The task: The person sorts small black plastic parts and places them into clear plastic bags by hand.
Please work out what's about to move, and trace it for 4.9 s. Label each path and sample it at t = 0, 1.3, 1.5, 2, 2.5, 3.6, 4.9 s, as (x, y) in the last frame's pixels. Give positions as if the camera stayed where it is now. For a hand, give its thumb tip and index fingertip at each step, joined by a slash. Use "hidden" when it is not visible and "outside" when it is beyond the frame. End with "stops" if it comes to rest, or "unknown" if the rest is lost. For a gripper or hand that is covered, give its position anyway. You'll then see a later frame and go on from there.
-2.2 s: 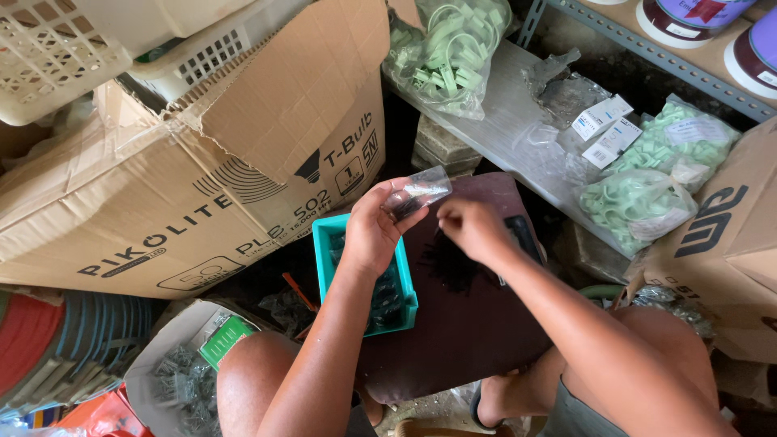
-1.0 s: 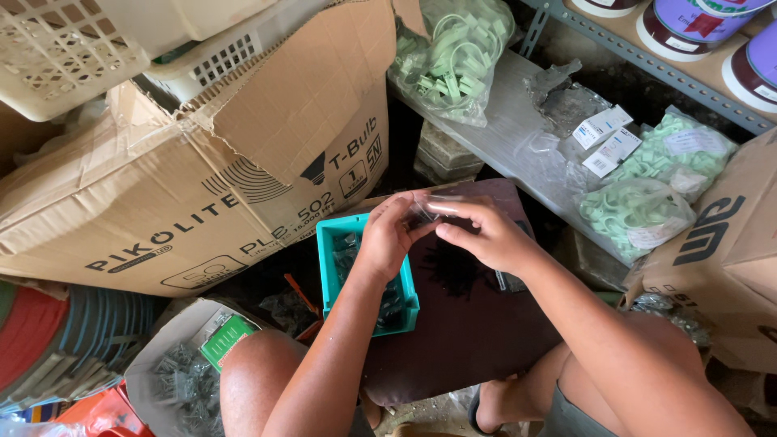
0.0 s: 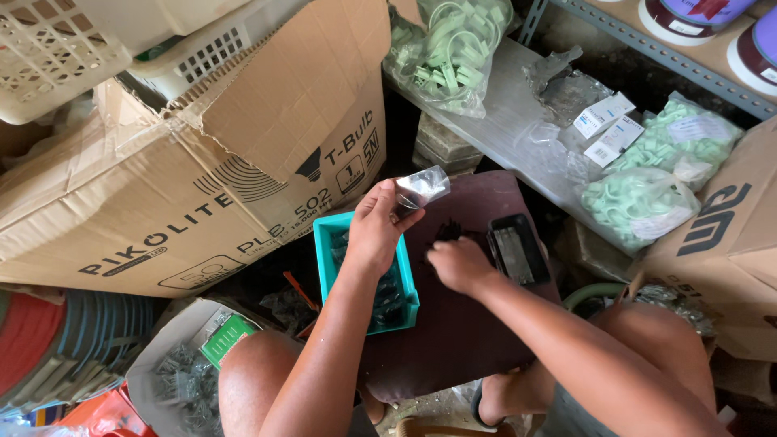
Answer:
small clear plastic bag: (420, 189) (431, 193) (439, 198) (437, 212) (437, 203) (427, 190) (430, 194)
left hand: (389, 183)/(405, 182) (397, 189)/(411, 190) (407, 191)/(421, 190) (411, 194)/(428, 193) (405, 192)/(418, 191) (394, 181)/(407, 181) (404, 183)/(420, 186)
right hand: (434, 261)/(436, 263) (484, 184)/(486, 170) (468, 198)/(463, 187) (438, 229)/(426, 208) (466, 210)/(465, 208) (430, 256)/(425, 254) (438, 197)/(432, 179)

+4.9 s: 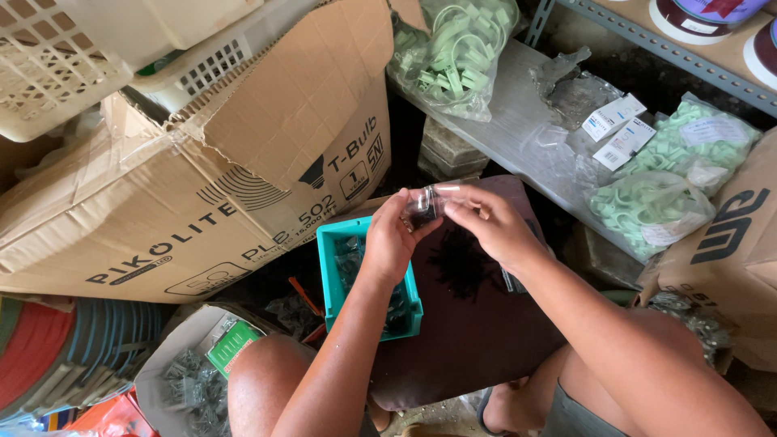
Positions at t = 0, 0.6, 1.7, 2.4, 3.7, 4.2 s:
small clear plastic bag: (431, 203) (434, 204) (435, 256) (428, 258) (422, 189) (434, 192)
left hand: (405, 191)/(421, 194) (405, 195)/(418, 196) (417, 212)/(432, 228) (417, 215)/(434, 232) (396, 185)/(404, 185) (403, 187)/(413, 190)
right hand: (438, 206)/(433, 187) (454, 214)/(450, 196) (454, 225)/(454, 228) (440, 257)/(441, 258) (481, 183)/(479, 176) (489, 179)/(485, 165)

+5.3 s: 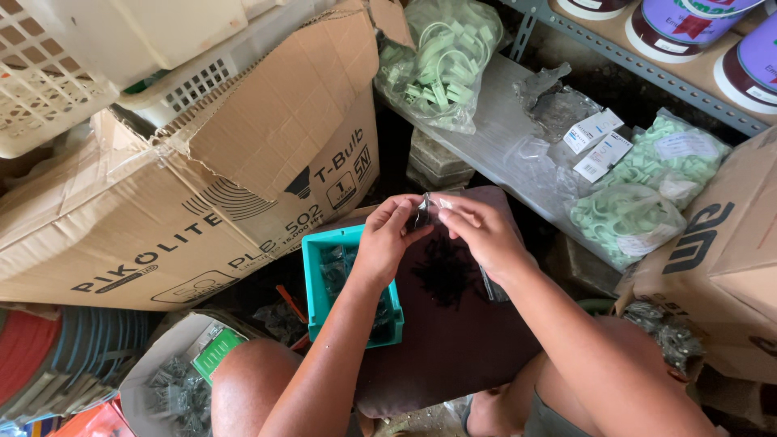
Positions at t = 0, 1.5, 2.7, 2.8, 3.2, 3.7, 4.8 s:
small clear plastic bag: (429, 210) (412, 207) (409, 207) (409, 208) (417, 215) (424, 217) (423, 219)
left hand: (405, 202)/(421, 198) (378, 201)/(394, 197) (372, 204)/(386, 199) (373, 204)/(388, 200) (382, 209)/(399, 203) (394, 216)/(404, 208) (408, 224)/(406, 206)
right hand: (438, 214)/(433, 195) (428, 255)/(432, 259) (464, 199)/(451, 190) (462, 199)/(449, 185) (448, 208)/(445, 201) (446, 216)/(440, 206) (441, 220)/(438, 205)

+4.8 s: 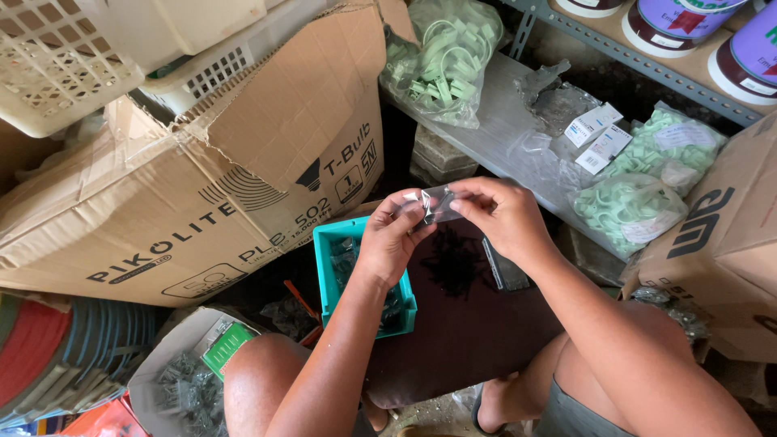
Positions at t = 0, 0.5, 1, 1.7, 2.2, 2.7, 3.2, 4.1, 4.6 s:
small clear plastic bag: (437, 204) (440, 204) (434, 207) (431, 200) (426, 200) stops
left hand: (421, 209)/(419, 192) (414, 203)/(422, 193) (434, 214)/(434, 195) (402, 200)/(414, 189) (392, 199)/(407, 190) stops
right hand: (455, 204)/(451, 190) (461, 196)/(461, 186) (448, 201)/(456, 198) (446, 211)/(450, 206) (439, 242)/(439, 242) (435, 271)/(434, 267) (439, 271)/(435, 270) (458, 193)/(450, 188) (462, 184)/(464, 176)

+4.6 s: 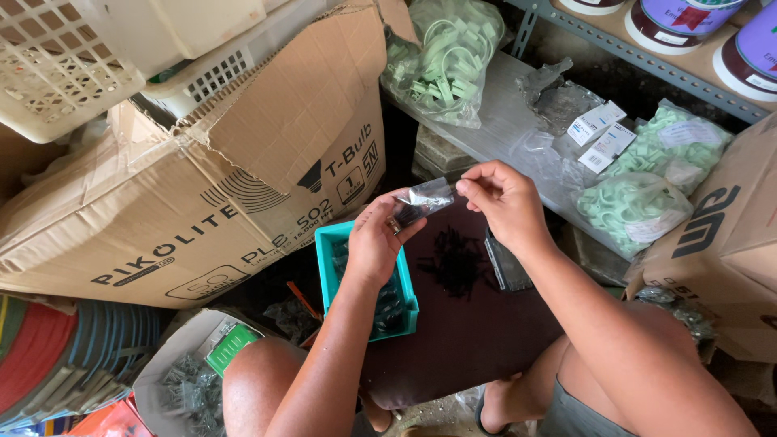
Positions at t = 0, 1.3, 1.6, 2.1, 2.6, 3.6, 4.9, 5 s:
small clear plastic bag: (425, 199) (425, 207) (424, 204) (420, 200) (421, 200) (428, 252) (429, 269) (428, 269)
left hand: (390, 200)/(405, 191) (397, 202)/(411, 192) (393, 203)/(407, 194) (388, 201)/(402, 191) (387, 201)/(401, 190) (408, 219)/(432, 226) (413, 227)/(434, 237) (413, 228)/(433, 237)
right hand: (462, 184)/(464, 177) (433, 218)/(426, 206) (448, 202)/(445, 193) (433, 250)/(434, 254) (440, 265)/(436, 261) (432, 240)/(432, 279) (435, 267)/(441, 269) (435, 266)/(441, 270)

